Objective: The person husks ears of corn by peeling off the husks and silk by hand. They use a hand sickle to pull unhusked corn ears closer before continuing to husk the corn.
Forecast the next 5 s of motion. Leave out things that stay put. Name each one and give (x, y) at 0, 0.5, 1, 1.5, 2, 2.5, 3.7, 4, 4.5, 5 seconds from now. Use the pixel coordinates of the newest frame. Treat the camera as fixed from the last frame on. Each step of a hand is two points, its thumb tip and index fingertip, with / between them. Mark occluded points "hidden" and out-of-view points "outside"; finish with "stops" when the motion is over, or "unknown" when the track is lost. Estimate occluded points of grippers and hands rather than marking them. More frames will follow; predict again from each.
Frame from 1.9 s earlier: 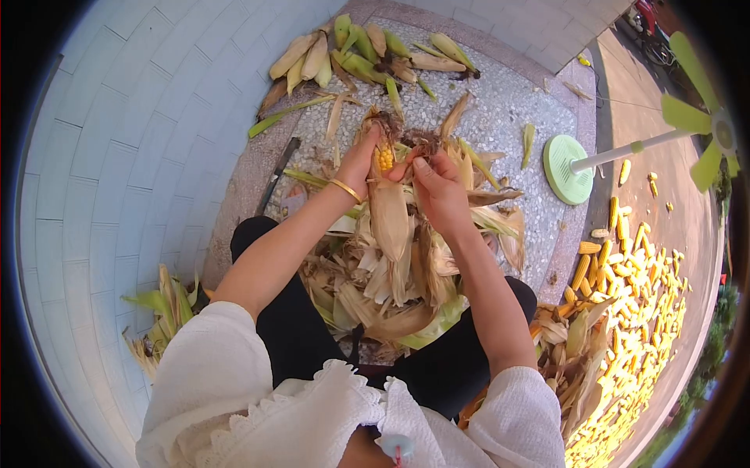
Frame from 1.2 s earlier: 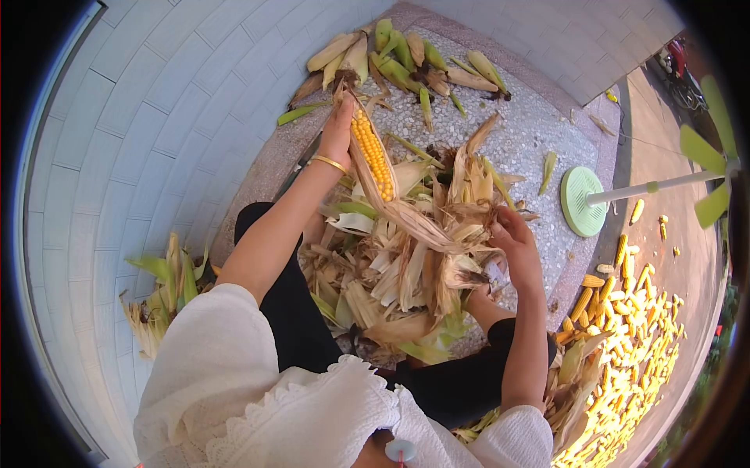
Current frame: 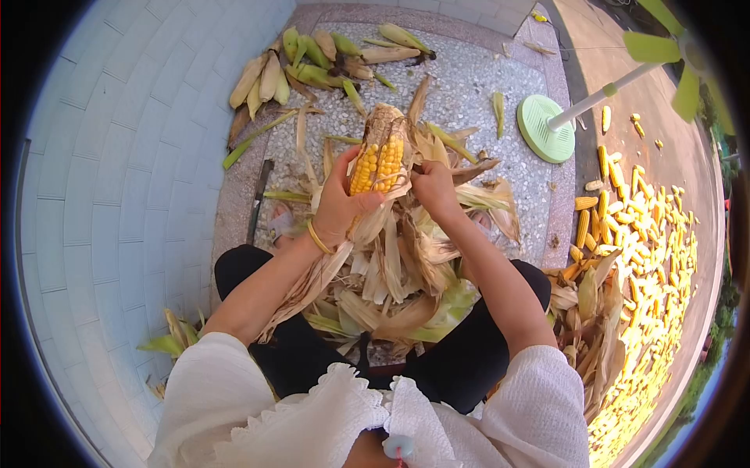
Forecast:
stubby yellow corn ear: (379, 161) (333, 168) (273, 164) (304, 147) (361, 125) (325, 182) (314, 199) (303, 194) (341, 202) (327, 198)
left hand: (383, 195)/(363, 148) (335, 168)/(354, 167) (247, 138)/(264, 141) (305, 140)/(309, 129) (331, 165)/(322, 156) (335, 169)/(337, 171) (318, 191)/(333, 193) (299, 187)/(318, 184) (349, 209)/(346, 179) (319, 188)/(339, 185)
right hand: (405, 164)/(411, 178) (416, 137)/(404, 145) (374, 266)/(380, 261) (352, 205)/(368, 160) (378, 177)/(391, 166) (348, 238)/(362, 222) (415, 231)/(412, 216) (452, 199)/(465, 161) (389, 165)/(393, 171) (443, 170)/(461, 129)

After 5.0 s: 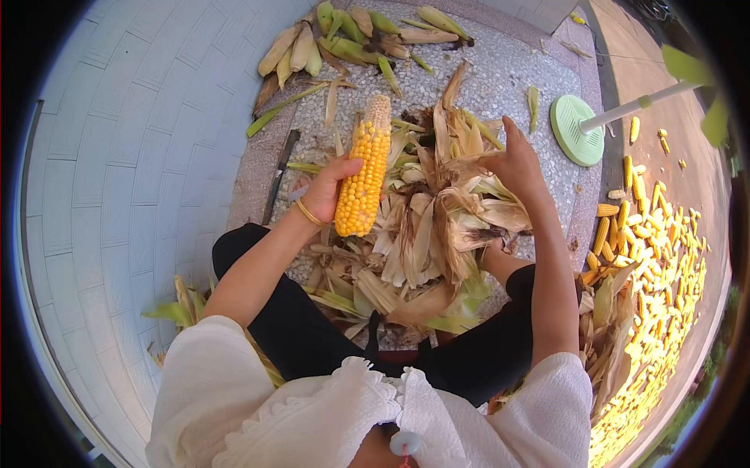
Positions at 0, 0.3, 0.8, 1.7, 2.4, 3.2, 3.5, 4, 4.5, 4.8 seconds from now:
stubby yellow corn ear: (364, 171) (383, 182) (378, 182) (510, 174) hidden hidden hidden hidden hidden hidden
long tapered corn ear: (301, 48) (301, 48) (301, 48) (301, 48) (301, 48) (301, 48) (302, 43) (387, 69) (429, 184) (424, 183)
left hand: (357, 160)/(377, 159) (372, 164)/(401, 166) (370, 157)/(398, 169) (390, 181)/(389, 163) (391, 207)/(391, 187) (299, 75)/(293, 71) (309, 61)/(295, 54) (363, 91)/(376, 88) (445, 180)/(441, 152) (439, 187)/(433, 153)
right hand: (484, 157)/(506, 118) (429, 164)/(428, 163) (435, 144)/(443, 148) (534, 170)/(534, 161) (512, 195)/(513, 175) (470, 164)/(469, 143) (468, 133)/(463, 119) (469, 155)/(470, 129) (445, 162)/(443, 163) (464, 139)/(460, 141)

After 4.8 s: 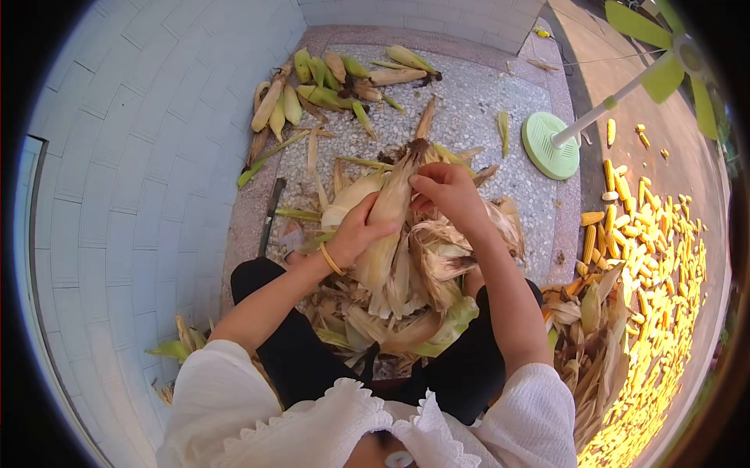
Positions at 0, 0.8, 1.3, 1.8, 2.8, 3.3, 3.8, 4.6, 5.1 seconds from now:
long tapered corn ear: (386, 222) (347, 203) (286, 189) (345, 204) (388, 215) (355, 192) (270, 175) (313, 178) (342, 194)
left hand: (397, 225)/(393, 195) (315, 140)/(332, 143) (235, 160)/(253, 164) (321, 147)/(344, 161) (393, 223)/(391, 173) (377, 197)/(372, 178) (263, 156)/(265, 152) (333, 170)/(333, 167) (354, 195)/(362, 203)
right hand: (415, 179)/(415, 181) (367, 180)/(360, 176) (437, 212)/(425, 212) (365, 242)/(374, 207) (420, 168)/(420, 184) (415, 157)/(412, 176) (469, 160)/(483, 157) (359, 224)/(372, 213) (357, 268)/(367, 255)

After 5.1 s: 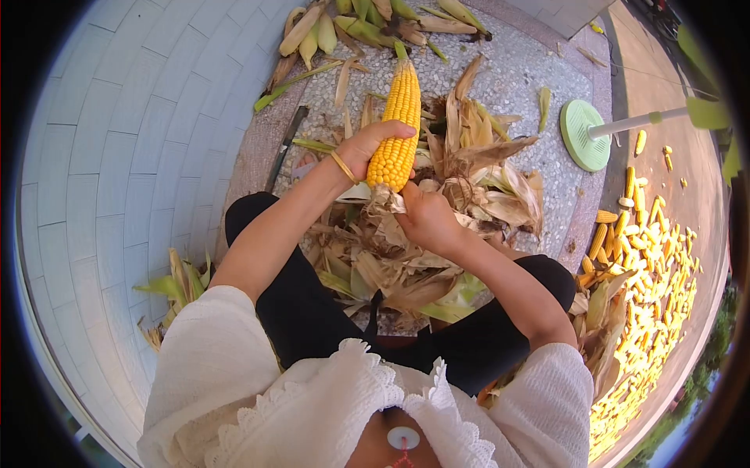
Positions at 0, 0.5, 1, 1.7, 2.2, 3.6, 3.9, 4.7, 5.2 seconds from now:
long tapered corn ear: (396, 126) (369, 96) (386, 85) (460, 167) (658, 200) hidden hidden hidden hidden
hand sickle: (285, 146) (285, 146) (285, 146) (285, 146) (285, 146) (306, 117) (378, 61) (453, 34) (442, 27)
corn ear in yellowish husk: (462, 14) (462, 14) (462, 14) (462, 14) (462, 14) (462, 14) (462, 14) (446, 13) (395, 58)
left hand: (411, 130)/(414, 143) (372, 72)/(384, 84) (408, 100)/(395, 88) (409, 185)/(428, 141) (385, 154)/(390, 117) (310, 120)/(313, 116) (344, 99)/(362, 80) (326, 119)/(334, 90) (313, 132)/(319, 99)
right hand: (395, 213)/(408, 200) (383, 145)/(404, 153) (397, 187)/(409, 188) (475, 167)/(468, 155) (607, 184)/(629, 179) (366, 125)/(363, 98) (401, 113)/(411, 116) (446, 66)/(455, 64) (470, 87)/(479, 80)

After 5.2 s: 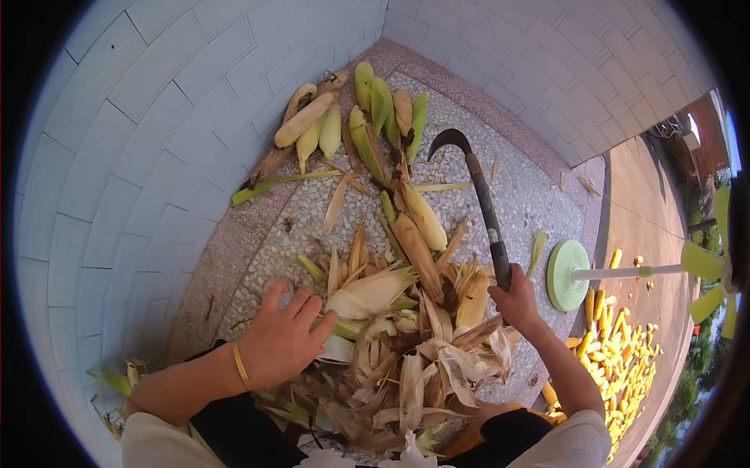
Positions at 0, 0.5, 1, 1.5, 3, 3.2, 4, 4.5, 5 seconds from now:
corn ear in tan husk: (304, 119) (304, 119) (304, 119) (304, 119) (304, 119) (304, 119) (310, 194) (281, 269) (281, 269)
hand sickle: (484, 201) (372, 77) (439, 97) (464, 166) (455, 340) (394, 206) (365, 229) (322, 123) (380, 254)
corn ear in green husk: (364, 85) (361, 83) (407, 109) (428, 135) (415, 192) stops
corn ear in green husk: (384, 111) (384, 111) (384, 111) (459, 174) (435, 226) (439, 219) stops
small corn ear in tan husk: (403, 111) (403, 111) (403, 111) (463, 157) (477, 238) stops
corn ear in green husk: (417, 123) (417, 123) (417, 123) (436, 194) (463, 257) stops
corn ear in pale cream husk: (330, 130) (330, 130) (330, 130) (330, 130) (330, 130) (330, 130) (327, 149) (335, 166) (336, 212)
corn ear in yellow-green husk: (308, 143) (308, 143) (308, 143) (308, 143) (308, 143) (308, 143) (327, 229) (339, 253) (339, 253)
corn ear in brown husk: (270, 164) (270, 164) (270, 164) (270, 164) (270, 164) (270, 164) (272, 178) (274, 210) (274, 210)
slim corn ear in tan husk: (334, 83) (334, 83) (334, 83) (334, 83) (334, 83) (334, 83) (334, 83) (323, 129) (317, 191)
left hand: (317, 353)/(330, 317) (286, 305)/(292, 275) (297, 326)/(305, 285) (314, 358)/(324, 326) (300, 387)/(306, 365) (280, 384)/(291, 366) (269, 377)/(268, 349) (281, 376)/(282, 345) (276, 373)/(279, 359)
right hand: (493, 288)/(504, 276) (376, 101)/(383, 104) (454, 146)/(463, 141) (453, 220)/(464, 214) (430, 404)/(445, 398) (392, 297)/(402, 291) (390, 301)/(398, 301) (338, 166)/(350, 168) (389, 326)/(403, 322)

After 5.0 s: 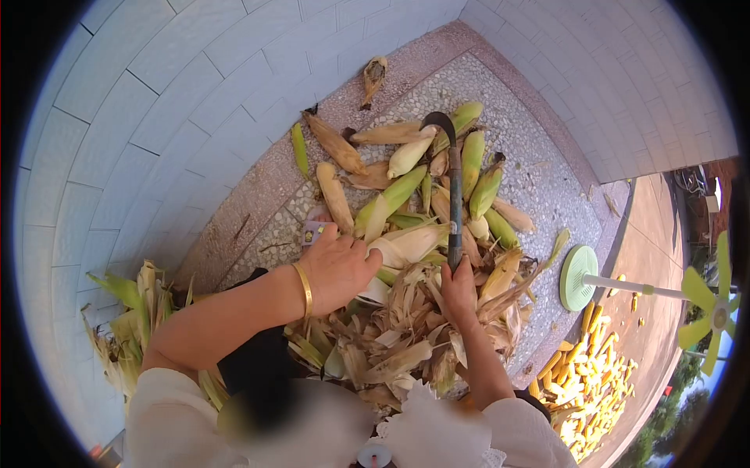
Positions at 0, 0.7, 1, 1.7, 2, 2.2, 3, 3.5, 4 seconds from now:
corn ear in tan husk: (335, 197) (335, 197) (333, 190) (464, 356) (505, 369) (499, 348) (518, 338) (376, 165) (486, 291)
hand sickle: (455, 193) (291, 156) (268, 218) (290, 214) stops
slim corn ear in tan husk: (387, 133) (388, 99) stops
left hand: (352, 277)/(362, 261) (278, 185)/(274, 177) (263, 248)/(256, 240) (467, 369)/(492, 325) (516, 373)/(524, 332) (508, 358)/(516, 312) (542, 279)/(540, 276) (347, 109)/(361, 120) (509, 249)/(509, 247)
right hand: (444, 264)/(455, 263) (378, 217)/(377, 214) (334, 218)/(348, 211) (505, 363)/(503, 332) (555, 344)/(556, 334) (547, 329)/(544, 320) (570, 309)/(572, 302) (554, 376)/(553, 373) (519, 313)/(526, 303)

